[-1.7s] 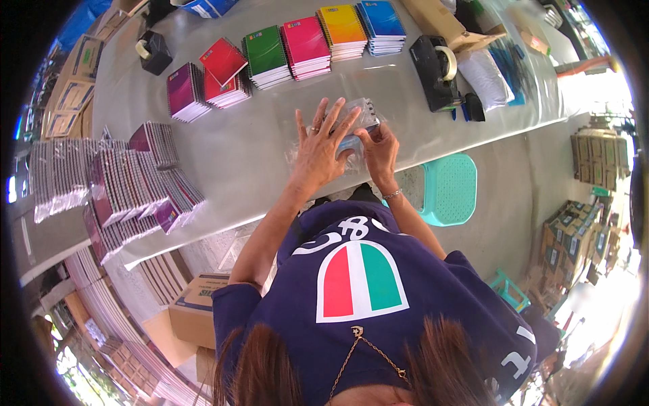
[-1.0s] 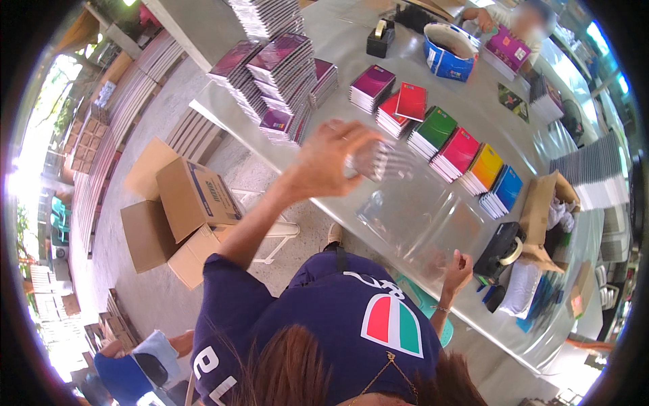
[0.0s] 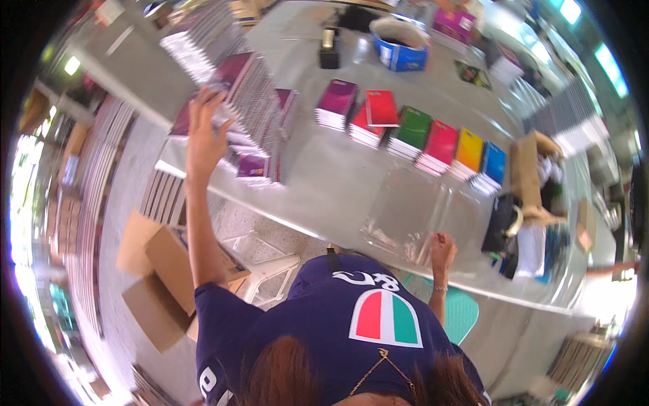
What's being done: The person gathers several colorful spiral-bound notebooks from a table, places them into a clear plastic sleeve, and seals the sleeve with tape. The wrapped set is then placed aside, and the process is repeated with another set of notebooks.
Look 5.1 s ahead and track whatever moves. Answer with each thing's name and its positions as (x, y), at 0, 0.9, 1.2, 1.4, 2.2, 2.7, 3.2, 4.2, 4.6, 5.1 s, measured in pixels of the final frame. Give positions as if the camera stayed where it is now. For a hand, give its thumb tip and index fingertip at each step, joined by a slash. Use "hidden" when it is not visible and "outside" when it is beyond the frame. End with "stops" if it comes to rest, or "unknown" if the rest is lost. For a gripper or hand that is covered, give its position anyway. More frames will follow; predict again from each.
left hand: (229, 120)/(224, 92) (374, 226)/(378, 205) (371, 217)/(371, 196) (366, 196)/(361, 178) (367, 187)/(369, 174) (362, 190)/(359, 173) (303, 222)/(293, 212) (335, 225)/(326, 215) (392, 134)/(384, 116) (370, 140)/(366, 124)
right hand: (434, 234)/(438, 238) (449, 261)/(454, 257) (446, 263)/(453, 257) (442, 256)/(448, 251) (449, 249)/(453, 248) (455, 226)/(456, 220) (475, 176)/(483, 161) (482, 175)/(485, 166) stops

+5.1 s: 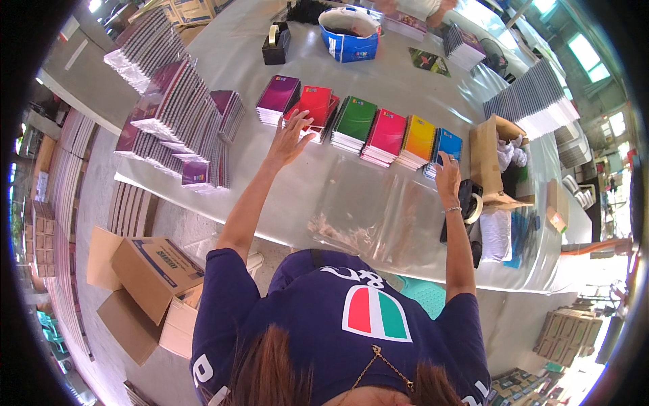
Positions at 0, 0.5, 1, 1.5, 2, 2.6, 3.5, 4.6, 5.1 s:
blue spiral notebook: (448, 146) (449, 147) (449, 146) (449, 148) (435, 147) (346, 194) (349, 198) (354, 213) hidden
yellow spiral notebook: (420, 137) (420, 137) (420, 137) (420, 137) (420, 137) (420, 135) (329, 186) (344, 173) (294, 156)
pink spiral notebook: (388, 131) (388, 131) (388, 131) (388, 131) (388, 131) (388, 131) (388, 131) (330, 198) (322, 187)
green spiral notebook: (356, 119) (356, 119) (356, 119) (356, 119) (356, 119) (356, 119) (356, 119) (357, 115) (320, 156)
left hand: (314, 135)/(311, 119) (320, 133)/(312, 120) (309, 121)/(303, 106) (287, 165)/(284, 152) (338, 161)/(354, 160) (343, 187)/(347, 186) (331, 182)/(336, 179) (328, 179)/(336, 181) (303, 164)/(316, 161)
right hand: (437, 165)/(441, 152) (437, 166)/(440, 153) (436, 166)/(440, 153) (438, 167)/(441, 154) (463, 157)/(456, 151) (411, 154)/(414, 139) (370, 194)/(361, 172) (350, 141)/(351, 123) (342, 174)/(332, 170)

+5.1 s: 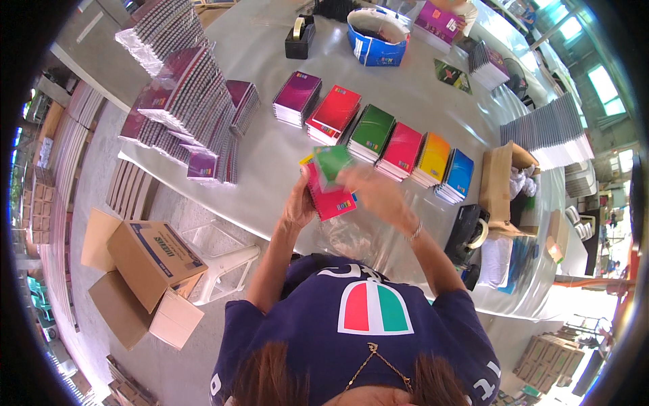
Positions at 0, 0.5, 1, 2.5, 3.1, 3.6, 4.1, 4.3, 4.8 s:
yellow spiral notebook: (306, 161) (322, 179) (328, 177) hidden (363, 206) (366, 207) (356, 212) (338, 215) (305, 219)
pink spiral notebook: (331, 195) (317, 211) (321, 208) (337, 223) (337, 232) (339, 228) (330, 242) (318, 249) (291, 250)
green spiral notebook: (333, 164) (301, 184) (305, 180) (363, 180) (356, 199) (357, 197) (351, 206) (334, 212) (302, 213)
red spiral notebook: (337, 109) (336, 107) (342, 109) (336, 185) (333, 196) (333, 191) (307, 186) (285, 196) (251, 200)
yellow spiral notebook: (435, 156) (435, 156) (435, 156) (435, 156) (434, 156) (419, 141) (322, 205) (302, 211) (267, 215)
left hand: (315, 171)/(327, 168) (302, 180)/(307, 176) (297, 177)/(306, 173) (327, 179)/(342, 178) (329, 193)/(335, 190) (314, 178)/(334, 180) (321, 206)/(329, 202) (304, 214)/(313, 208) (271, 215)/(281, 210)
right hand: (354, 187)/(344, 181) (319, 136)/(327, 108) (336, 117)/(334, 103) (359, 214)/(351, 202) (428, 173)/(431, 160) (446, 155)/(446, 140) (314, 105)/(308, 100) (285, 113)/(276, 97) (283, 109)/(274, 98)

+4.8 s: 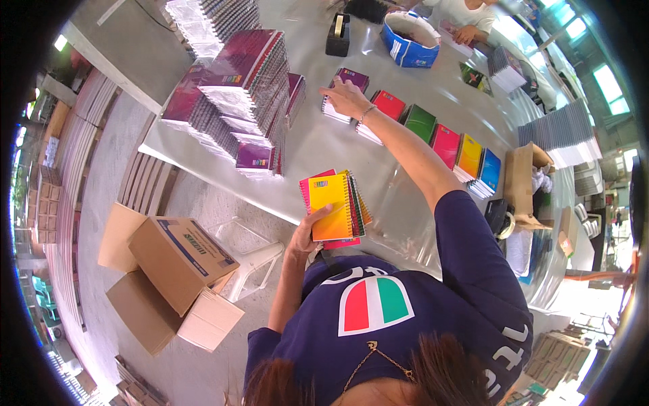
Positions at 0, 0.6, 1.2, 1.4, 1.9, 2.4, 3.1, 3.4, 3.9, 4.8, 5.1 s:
blue spiral notebook: hidden hidden hidden hidden hidden (422, 227) (420, 233) (419, 236) (424, 239) stops
pink spiral notebook: (342, 243) (351, 227) hidden hidden hidden hidden hidden hidden hidden hidden hidden
red spiral notebook: (308, 192) (324, 168) hidden hidden hidden hidden hidden hidden hidden hidden hidden
yellow spiral notebook: (330, 207) (347, 190) (420, 232) (439, 243) (433, 278) hidden hidden hidden hidden hidden hidden
purple spiral notebook: (349, 85) (368, 122) (412, 207) (420, 224) (436, 243) (440, 209) (428, 222) (436, 217) (441, 219) stops
left hand: (328, 208)/(335, 202) (313, 178)/(340, 177) unknown
right hand: (330, 103)/(322, 92) (369, 157)/(367, 131) (521, 350)/(533, 354) (531, 386)/(538, 395) (423, 261)/(440, 243) (426, 240)/(442, 209) (411, 240)/(430, 216) (415, 239)/(434, 219) (425, 246)/(446, 217) (439, 253)/(463, 225) (465, 254)/(496, 227)

